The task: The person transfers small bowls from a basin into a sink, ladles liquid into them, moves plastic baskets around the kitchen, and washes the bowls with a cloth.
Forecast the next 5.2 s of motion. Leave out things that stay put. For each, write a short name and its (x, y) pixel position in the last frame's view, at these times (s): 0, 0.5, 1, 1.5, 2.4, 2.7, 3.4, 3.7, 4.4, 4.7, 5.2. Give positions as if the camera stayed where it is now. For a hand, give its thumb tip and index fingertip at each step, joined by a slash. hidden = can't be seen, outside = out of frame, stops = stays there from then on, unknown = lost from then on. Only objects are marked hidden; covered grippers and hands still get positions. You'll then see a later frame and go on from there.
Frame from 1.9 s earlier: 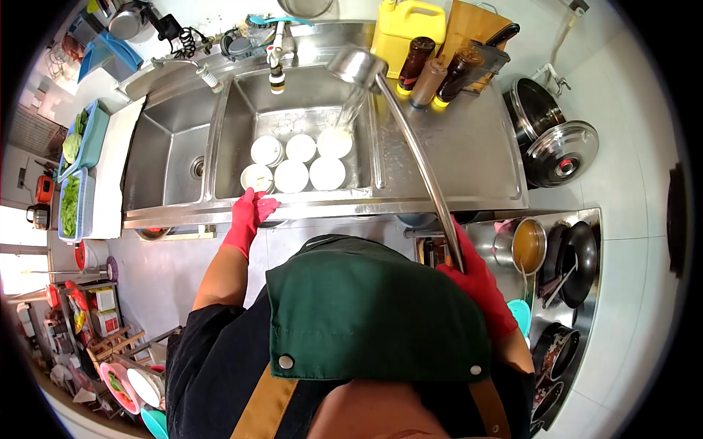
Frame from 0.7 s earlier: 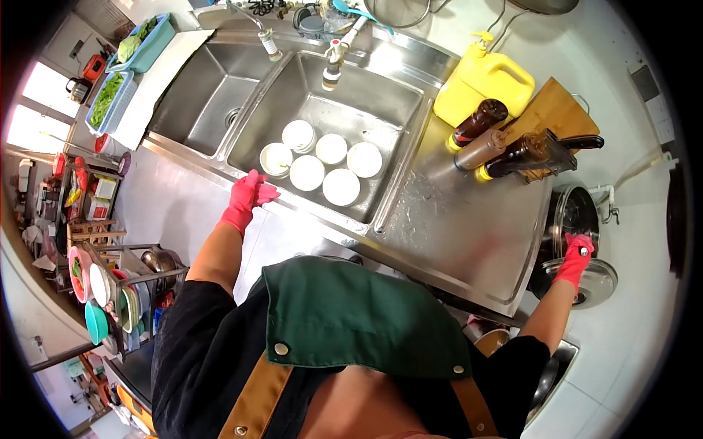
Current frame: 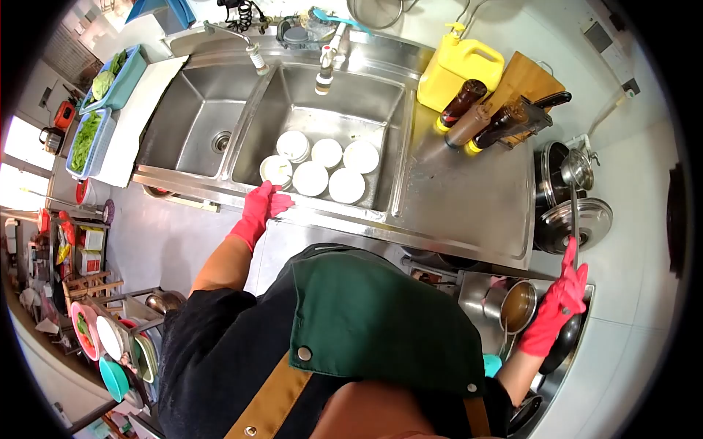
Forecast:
long-handled steel ladle: (574, 203) (433, 221) (373, 201) (421, 173) (549, 198) (534, 216) hidden hidden hidden hidden hidden
left hand: (268, 180)/(280, 188) (269, 182)/(281, 189) (269, 184)/(280, 190) (270, 182)/(281, 190) (210, 229)/(232, 235) (230, 327)/(232, 332) (203, 337)/(201, 341) (163, 314)/(170, 315) (65, 275)/(69, 271) (45, 279)/(49, 273) (49, 302)/(53, 300)
right hand: (586, 265)/(571, 238) (472, 346)/(442, 322) (410, 303)/(393, 284) (421, 294)/(430, 261) (518, 214)/(530, 216) (502, 231)/(511, 227) (212, 200)/(223, 186) (122, 172)/(130, 174) (65, 236)/(67, 237) (60, 228)/(64, 228) (56, 261)/(61, 263)

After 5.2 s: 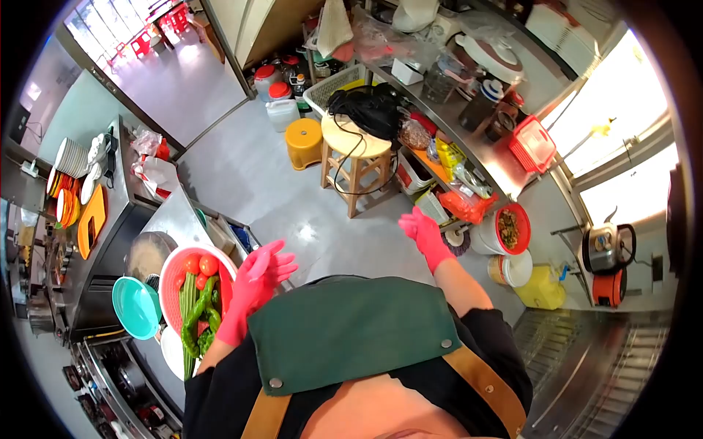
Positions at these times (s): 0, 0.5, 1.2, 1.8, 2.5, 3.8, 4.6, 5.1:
tall wooden stool: (357, 159) (350, 156) (371, 175) (385, 182) (378, 187) stops
large white plastic basket: (333, 90) (333, 90) (333, 90) (333, 90) (333, 90) (294, 87) (222, 119) (171, 118)
small yellow plastic basket: (351, 86) (351, 86) (351, 86) (351, 86) (351, 86) (308, 85) (225, 113) (180, 106)
left hand: (264, 251)/(279, 245) (216, 187)/(227, 187) (230, 144)/(240, 148) (226, 155)/(236, 160) (218, 158)/(226, 162) (192, 134)/(200, 136) (255, 382)/(257, 377) (247, 325)/(245, 317)
right hand: (417, 210)/(405, 218) (379, 145)/(382, 146) (409, 154)/(402, 156) (426, 170)/(424, 183) (307, 119)/(308, 129) (318, 103)/(320, 103) (270, 127)/(263, 130) (239, 114)/(229, 112)

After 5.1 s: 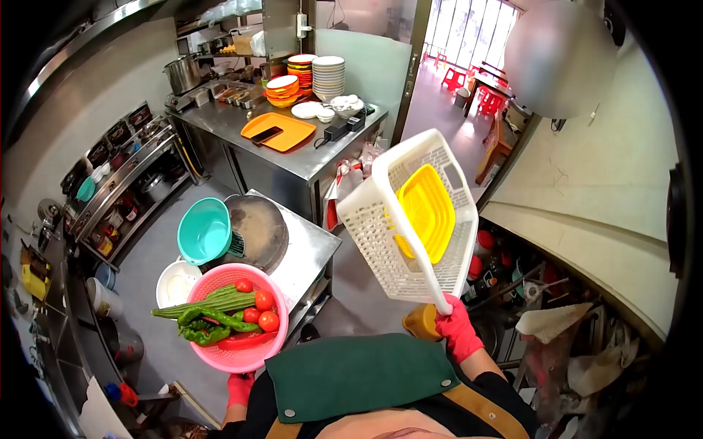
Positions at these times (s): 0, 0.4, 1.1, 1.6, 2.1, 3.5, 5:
large white plastic basket: (409, 217) (414, 207) (312, 191) (76, 410) hidden hidden hidden
small yellow plastic basket: (424, 214) (418, 192) (319, 176) (64, 387) hidden hidden hidden
left hand: (232, 361)/(239, 355) (229, 359)/(232, 354) (205, 383)/(208, 381) unknown
right hand: (435, 310)/(434, 297) (451, 300)/(447, 287) (406, 291)/(401, 278) (146, 375)/(143, 360) (75, 381)/(81, 384) unknown

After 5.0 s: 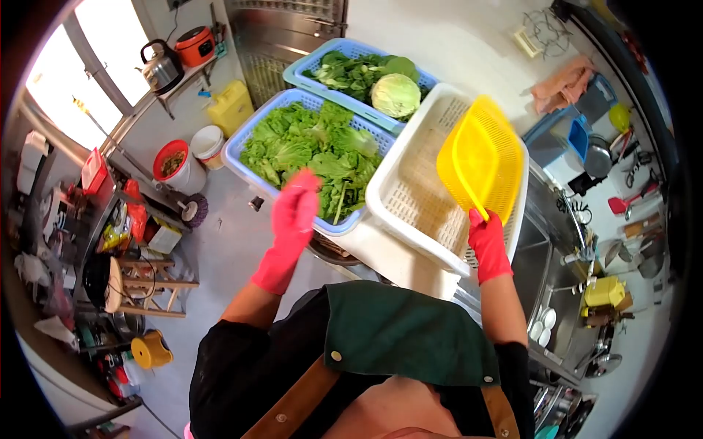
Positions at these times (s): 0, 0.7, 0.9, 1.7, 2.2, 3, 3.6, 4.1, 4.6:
large white plastic basket: (445, 181) (445, 181) (445, 181) (445, 181) (445, 181) (445, 181) (445, 181) (447, 172) (471, 175)
small yellow plastic basket: (481, 160) (296, 115) (308, 125) hidden hidden (304, 123) stops
long knife with wooden handle: hidden hidden hidden hidden hidden hidden (527, 392) (532, 371) (480, 320)
left hand: (314, 201)/(306, 175) (247, 173)/(244, 158) (260, 165)/(243, 157) (565, 329)/(571, 321) (562, 350)/(561, 346) (538, 362)/(533, 361) (519, 360)/(516, 352) (488, 295)/(482, 285) (546, 274)/(536, 256)
right hand: (479, 208)/(479, 207) (479, 270)/(487, 248) (493, 332)/(510, 316) (520, 411)/(515, 411) (542, 379)/(534, 382) (541, 352)/(539, 352) (515, 400)/(515, 401) (529, 407)/(531, 403) (509, 329)/(508, 317)

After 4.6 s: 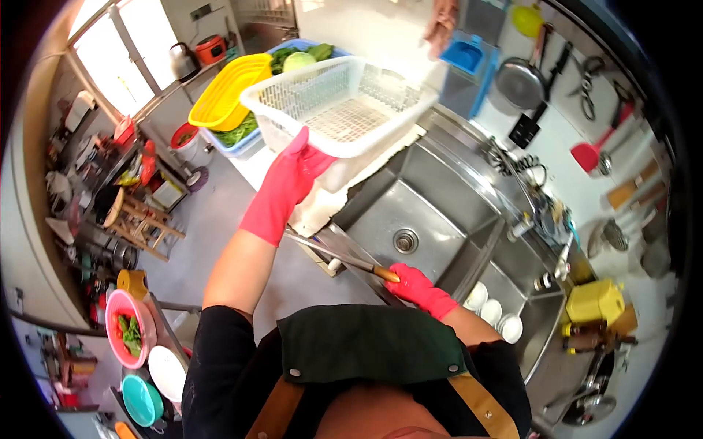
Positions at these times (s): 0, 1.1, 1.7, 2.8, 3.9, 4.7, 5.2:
long knife with wooden handle: (343, 257) (361, 198) stops
pink dishcloth: (442, 26) (442, 26) (442, 26) (442, 26) (442, 26) outside outside
left hand: (304, 130)/(322, 132) (304, 207)/(292, 185) (204, 215)/(210, 217) (89, 229)/(103, 199) (129, 240)/(147, 258) (174, 207)/(196, 210) (179, 203)/(201, 206)
right hand: (387, 284)/(391, 272) (321, 129)/(310, 129) (246, 63)/(242, 69) (141, 314)/(131, 311) (409, 6)/(426, 6) outside outside

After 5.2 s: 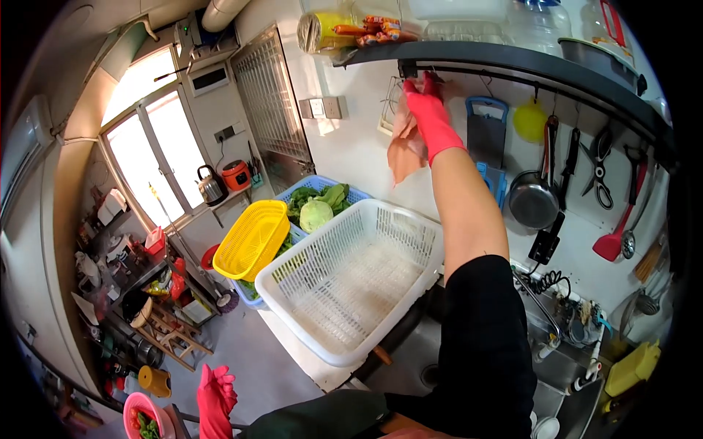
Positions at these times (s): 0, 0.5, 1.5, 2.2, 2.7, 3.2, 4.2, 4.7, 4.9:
pink dishcloth: (406, 143) (354, 154) outside outside hidden hidden (636, 361) (638, 362) hidden
left hand: (202, 364)/(223, 371) (212, 361)/(225, 354) (345, 438)/(376, 428) outside unknown
right hand: (407, 84)/(420, 75) (365, 125)/(360, 129) outside unknown

